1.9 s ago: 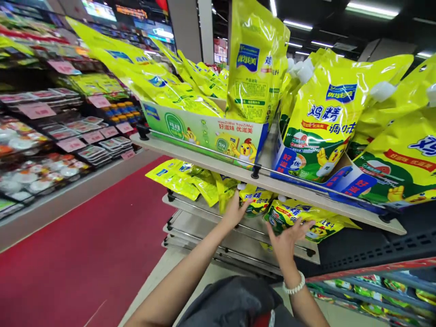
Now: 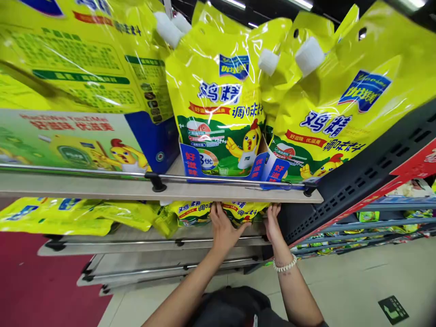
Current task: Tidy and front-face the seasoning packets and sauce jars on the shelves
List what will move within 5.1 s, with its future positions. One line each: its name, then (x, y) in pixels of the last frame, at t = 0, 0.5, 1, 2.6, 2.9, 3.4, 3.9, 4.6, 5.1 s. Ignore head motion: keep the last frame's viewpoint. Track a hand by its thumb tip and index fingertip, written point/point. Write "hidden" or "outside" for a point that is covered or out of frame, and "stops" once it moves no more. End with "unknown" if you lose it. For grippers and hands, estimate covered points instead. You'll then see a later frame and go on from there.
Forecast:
yellow spouted seasoning pouch: (242, 212) (256, 217) (267, 218) (272, 217) stops
yellow spouted seasoning pouch: (193, 212) (193, 212) (193, 212) (193, 212) (231, 206) stops
yellow spouted seasoning pouch: (166, 221) (166, 221) (166, 221) (166, 221) (158, 204) (183, 206) (200, 213) (178, 207) (172, 207)
left hand: (250, 221)/(219, 200) (251, 226)/(241, 211) (239, 206)/(242, 199) (201, 213)/(199, 212) (165, 209)/(156, 213) (194, 212)/(199, 212) (194, 204)/(178, 188) (124, 212)/(117, 203) (67, 201)/(70, 212)

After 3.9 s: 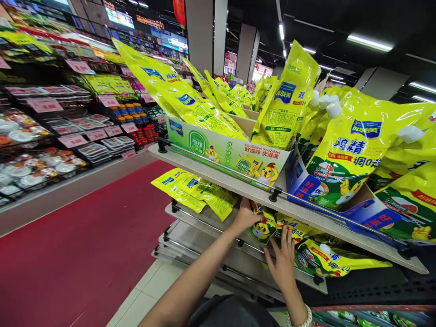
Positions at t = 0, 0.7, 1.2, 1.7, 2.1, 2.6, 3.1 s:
yellow spouted seasoning pouch: (263, 224) (249, 213) (249, 212) (252, 213) stops
yellow spouted seasoning pouch: (220, 202) (220, 203) (218, 200) (231, 202) (233, 203) (233, 201) (236, 201)
left hand: (264, 216)/(255, 197) (228, 204)/(223, 196) (199, 185)/(196, 192) (211, 227)/(219, 215) (147, 269)/(156, 260) (87, 320)/(102, 309) (8, 239)/(28, 231)
right hand: (268, 247)/(269, 238) (243, 214)/(258, 203) (233, 219)/(257, 209) (224, 222)/(230, 216) (218, 213)/(231, 216) (218, 214)/(232, 215) (214, 211)/(232, 216)

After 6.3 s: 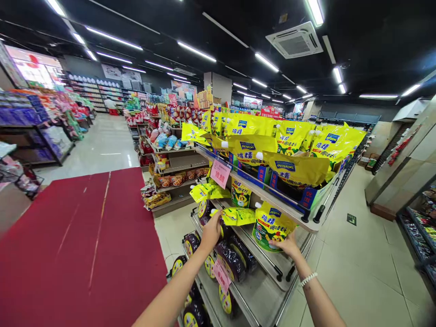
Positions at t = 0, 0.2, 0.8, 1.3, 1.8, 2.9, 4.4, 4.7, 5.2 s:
yellow spouted seasoning pouch: hidden (270, 225) (260, 219) (252, 213) (254, 213) (246, 209) stops
yellow spouted seasoning pouch: (236, 216) (235, 208) (239, 203) (230, 196) (231, 199) stops
yellow spouted seasoning pouch: (206, 192) (206, 192) (206, 192) (206, 192) (206, 192) (205, 191) (206, 172) (203, 170) (203, 169)
left hand: (219, 219)/(223, 210) (224, 196)/(229, 192) (237, 200)/(237, 191) (224, 192)/(223, 189) (229, 204)/(227, 193) (192, 190)/(193, 180) (202, 172)/(207, 168) (199, 170)/(205, 167) (199, 170)/(207, 170)

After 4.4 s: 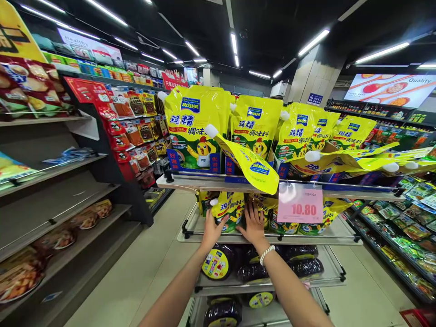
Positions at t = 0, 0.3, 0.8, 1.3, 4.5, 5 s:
yellow spouted seasoning pouch: (228, 210) (222, 211) (222, 210) (247, 206) (255, 210) (255, 210)
yellow spouted seasoning pouch: (409, 162) (409, 162) (409, 162) hidden (355, 148) (362, 150)
left hand: (227, 215)/(220, 205) (217, 216)/(210, 205) (215, 215)/(213, 206) (239, 217)/(234, 211) (344, 167)/(344, 142) (329, 170)/(332, 157)
right hand: (237, 223)/(245, 205) (252, 220)/(264, 208) (249, 202)/(254, 194) (247, 210)/(258, 202) (367, 149)/(370, 151) (374, 156)/(383, 151)

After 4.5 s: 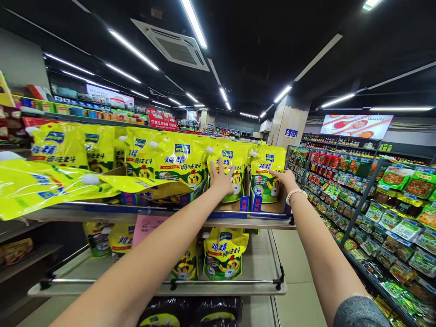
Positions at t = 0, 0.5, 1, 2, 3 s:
yellow spouted seasoning pouch: (146, 187) (146, 187) (146, 187) (154, 166) (165, 165)
yellow spouted seasoning pouch: (44, 188) (44, 188) (44, 188) (44, 184) (35, 151)
left hand: (234, 192)/(234, 166) (217, 195)/(232, 181) (232, 218)/(235, 206) (44, 206)/(36, 179) (43, 173)/(4, 153)
right hand: (269, 173)/(279, 175) (272, 180)/(283, 175) (264, 187)/(265, 181) (165, 168)/(163, 141) (148, 180)/(171, 159)

